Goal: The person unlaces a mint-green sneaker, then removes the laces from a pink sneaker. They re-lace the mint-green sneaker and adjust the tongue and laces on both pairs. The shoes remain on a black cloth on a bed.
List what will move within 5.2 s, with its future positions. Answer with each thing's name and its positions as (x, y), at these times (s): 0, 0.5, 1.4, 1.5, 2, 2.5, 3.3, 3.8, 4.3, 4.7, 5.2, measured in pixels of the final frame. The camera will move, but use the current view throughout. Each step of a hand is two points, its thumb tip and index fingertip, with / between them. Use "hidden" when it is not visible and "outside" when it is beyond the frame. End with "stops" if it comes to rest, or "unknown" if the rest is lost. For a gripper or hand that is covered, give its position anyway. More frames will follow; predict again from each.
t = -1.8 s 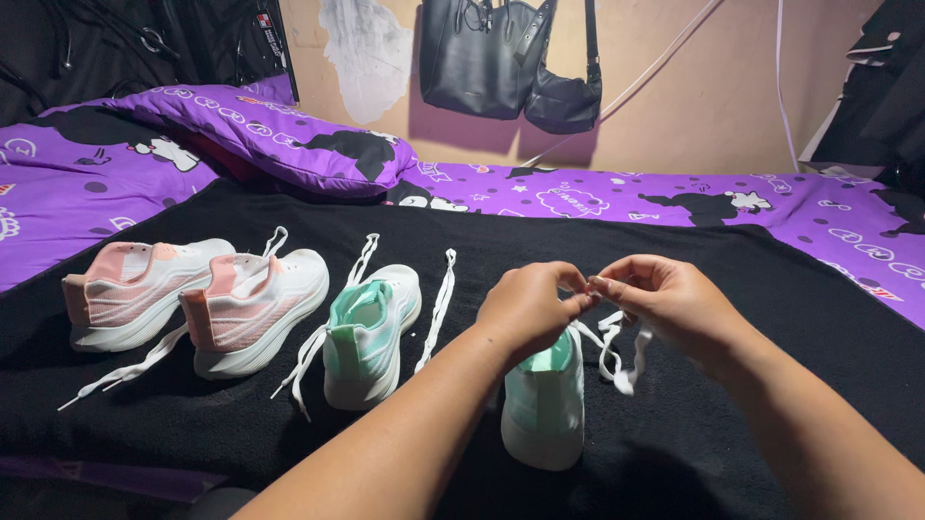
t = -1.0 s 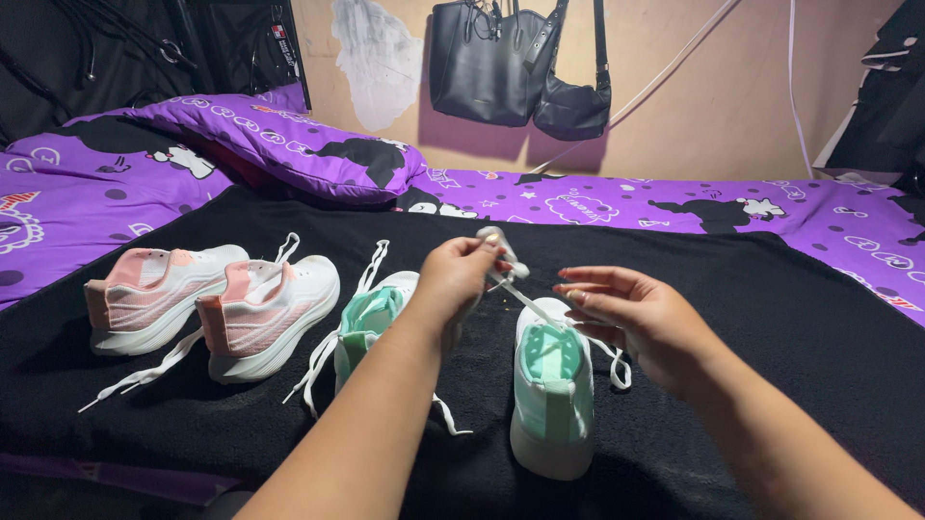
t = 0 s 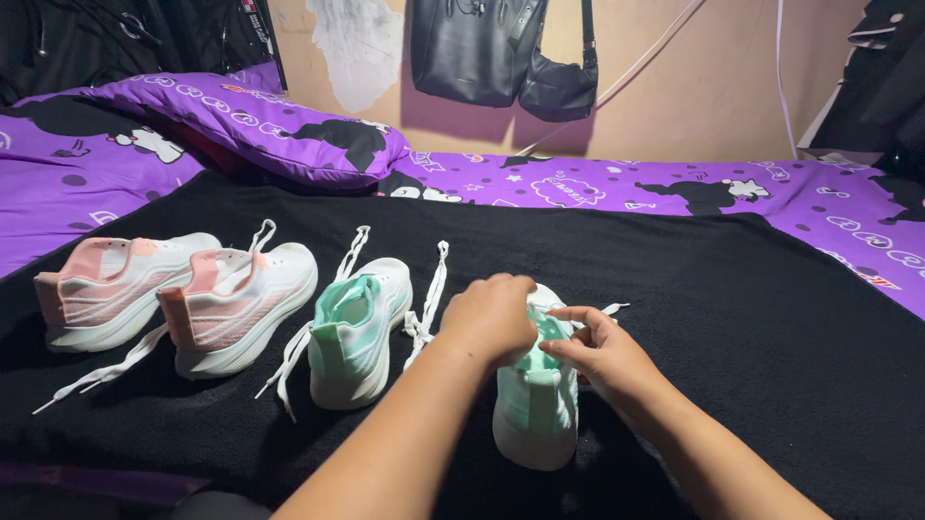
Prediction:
white shoelace: (422, 332) (416, 332) (531, 326) (532, 326) (578, 321) (562, 321) (557, 315) (565, 307) (570, 300) (552, 295) (555, 293)
left hand: (525, 320)/(532, 285) (511, 329)/(519, 327) (511, 339)/(516, 329) (511, 341)/(520, 329) (517, 331)/(563, 306) (513, 335)/(548, 312) (509, 335)/(536, 312) (510, 341)/(536, 325) (518, 335)/(535, 313) (556, 312)/(546, 312) (554, 264)/(560, 274)
right hand: (541, 345)/(546, 319) (549, 343)/(548, 337) (535, 332)/(546, 333) (541, 332)/(551, 337) (567, 312)/(558, 314) (553, 306)/(553, 320) (555, 312)/(556, 309) (555, 289)/(561, 274) (568, 281)/(561, 269) (583, 272)/(571, 276) (566, 317)/(554, 311)

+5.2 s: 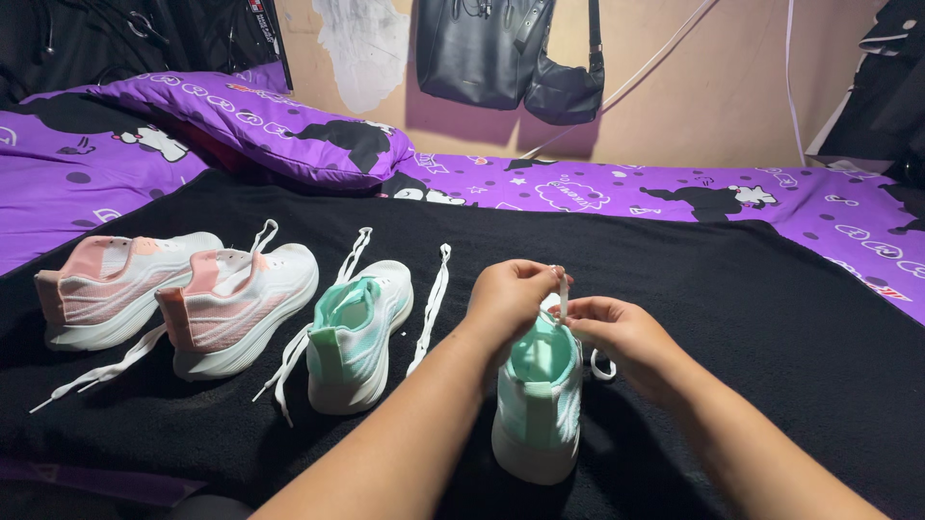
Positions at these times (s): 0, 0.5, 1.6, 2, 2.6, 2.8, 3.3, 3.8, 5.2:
white shoelace: (559, 299) (566, 276) (572, 221) (566, 233) (520, 283) (514, 269) (543, 275) (637, 298) (546, 302)
left hand: (559, 269)/(565, 279) (563, 323)/(565, 311) (588, 313)/(588, 310) (572, 293)/(574, 286) (512, 207)/(528, 242) (504, 211)/(491, 262) (536, 193)/(548, 219) (522, 280)/(522, 282) (544, 273)/(534, 260)
right hand: (571, 324)/(558, 317) (587, 260)/(579, 259) (592, 246)/(585, 249) (589, 270)/(581, 273) (554, 307)/(540, 299) (542, 355)/(548, 318) (555, 329)/(576, 283) (684, 262)/(660, 279) (540, 324)/(552, 294)

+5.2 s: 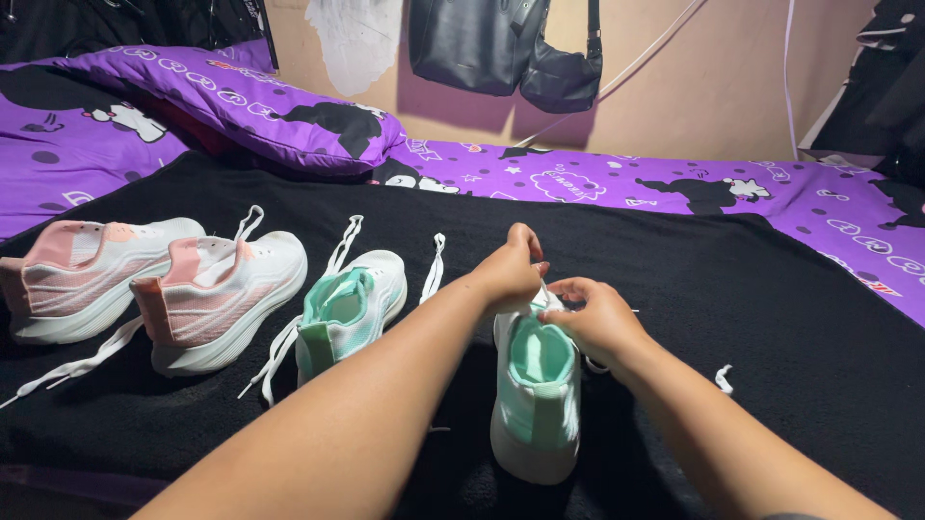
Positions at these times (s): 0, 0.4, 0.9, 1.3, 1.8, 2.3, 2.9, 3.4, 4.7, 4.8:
white shoelace: (543, 298) (548, 291) (539, 288) (559, 273) (554, 272) (559, 281) (554, 228) (538, 243) (558, 303) (584, 330)
left hand: (542, 268)/(532, 255) (557, 268)/(567, 249) (528, 285)/(522, 282) (557, 259)/(555, 240) (545, 259)/(543, 245) (521, 277)/(527, 280) (533, 249)/(539, 223) (530, 221)/(535, 221) (536, 312)/(545, 291) (525, 320)/(532, 303)
right hand: (538, 321)/(549, 290) (550, 297)/(547, 292) (536, 310)/(551, 289) (536, 295)/(561, 257) (538, 281)/(546, 278) (549, 251)/(537, 243) (546, 246)/(544, 244) (547, 267)/(530, 260) (563, 300)/(562, 306) (565, 296)/(564, 315)

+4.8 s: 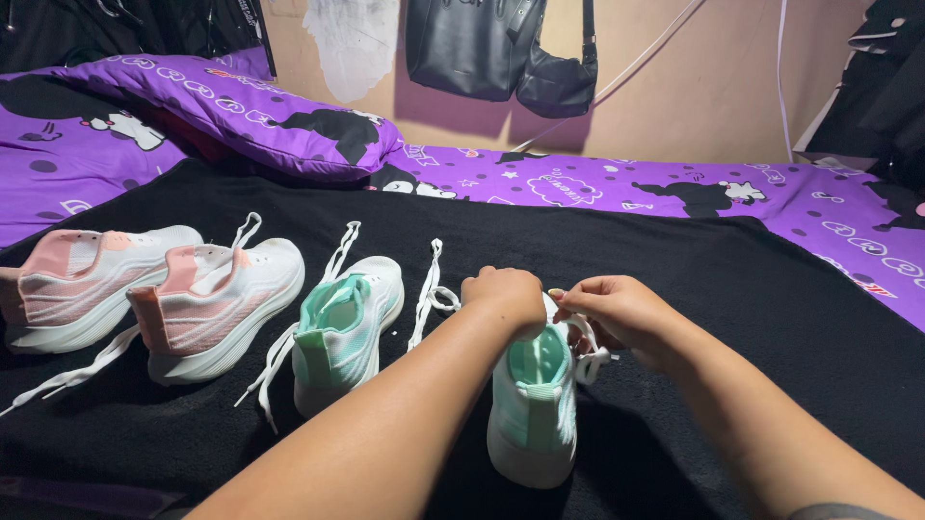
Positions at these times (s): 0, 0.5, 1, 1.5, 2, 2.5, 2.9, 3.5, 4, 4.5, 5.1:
white shoelace: (581, 332) (584, 359) (578, 323) (584, 242) (590, 255) (595, 282) (584, 265) (570, 259) (596, 242) (656, 173) (657, 191)
left hand: (522, 323)/(529, 306) (568, 301)/(562, 286) (538, 322)/(570, 299) (556, 308)/(562, 289) (551, 326)/(571, 309) (542, 254)/(530, 253) (525, 267)/(482, 218) (582, 256)/(581, 269) (575, 268)/(557, 281) (557, 319)/(550, 306) (572, 311)/(575, 282)
right hand: (561, 299)/(561, 318) (560, 323)/(558, 310) (577, 294)/(572, 299) (603, 244)/(595, 248) (607, 259)/(600, 257) (630, 280)/(621, 277) (620, 243)/(616, 243) (596, 274)/(581, 253) (616, 236)/(603, 233) (692, 124)/(679, 113) (689, 117)/(672, 114)

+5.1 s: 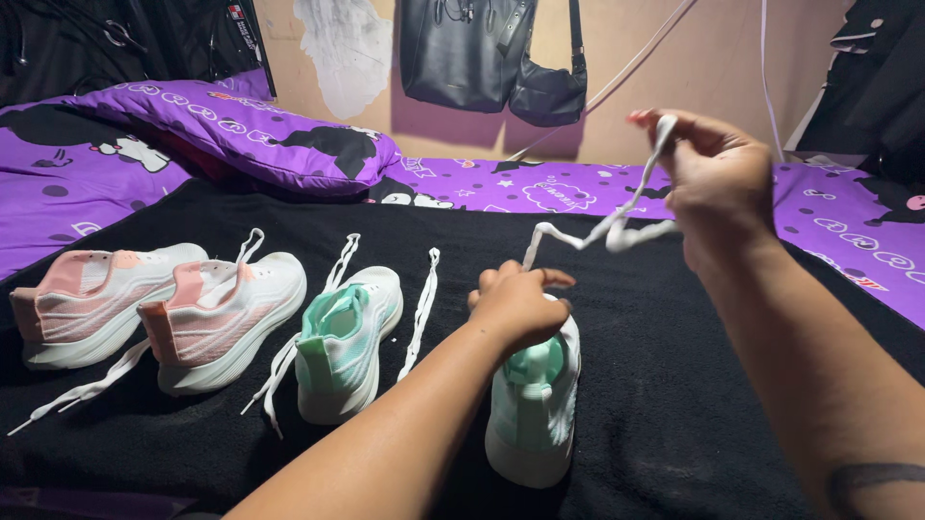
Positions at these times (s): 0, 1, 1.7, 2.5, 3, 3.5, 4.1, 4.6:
white shoelace: (636, 195) (564, 197) (583, 218) (542, 168) (485, 172) (477, 252) (469, 266) (492, 255)
left hand: (564, 315)/(567, 286) (528, 176)/(527, 165) (582, 208)/(573, 218) (517, 87)/(532, 107) (384, 71)/(399, 74) (419, 92)/(416, 106) (441, 143)/(454, 124) (446, 152)/(469, 128)
right hand: (661, 124)/(646, 122) (596, 226)/(572, 223) (621, 166)/(604, 207) (577, 207)/(570, 264) (586, 305)/(567, 310) (599, 312)/(577, 327) (608, 405)/(600, 374) (586, 347)/(584, 353)

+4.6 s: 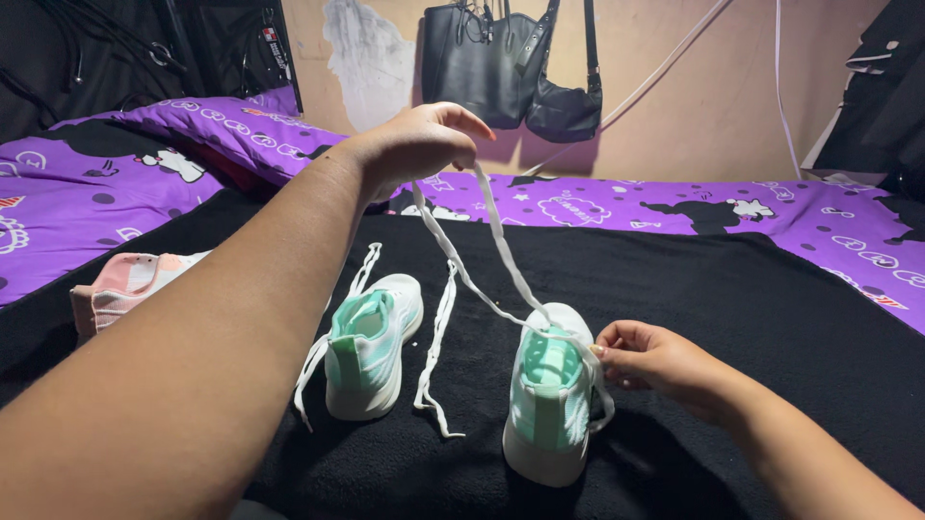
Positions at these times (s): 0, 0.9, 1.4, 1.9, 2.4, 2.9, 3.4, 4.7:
white shoelace: (506, 260) (517, 238) (556, 252) (603, 297) (638, 328) (634, 367) (631, 376) (651, 413)
left hand: (465, 163)/(486, 141) (417, 142)/(410, 134) (444, 149)/(452, 157) (539, 169)/(539, 170) (584, 217)/(584, 217) (602, 253)/(593, 254) (606, 257)/(588, 274) (506, 263)/(518, 266)
right hand: (596, 351)/(595, 357) (609, 355)/(599, 374) (673, 349)/(695, 387) (673, 416)/(665, 449) (718, 442)/(706, 470) (667, 492)/outside (665, 480)/(714, 519) (601, 305)/(590, 313)

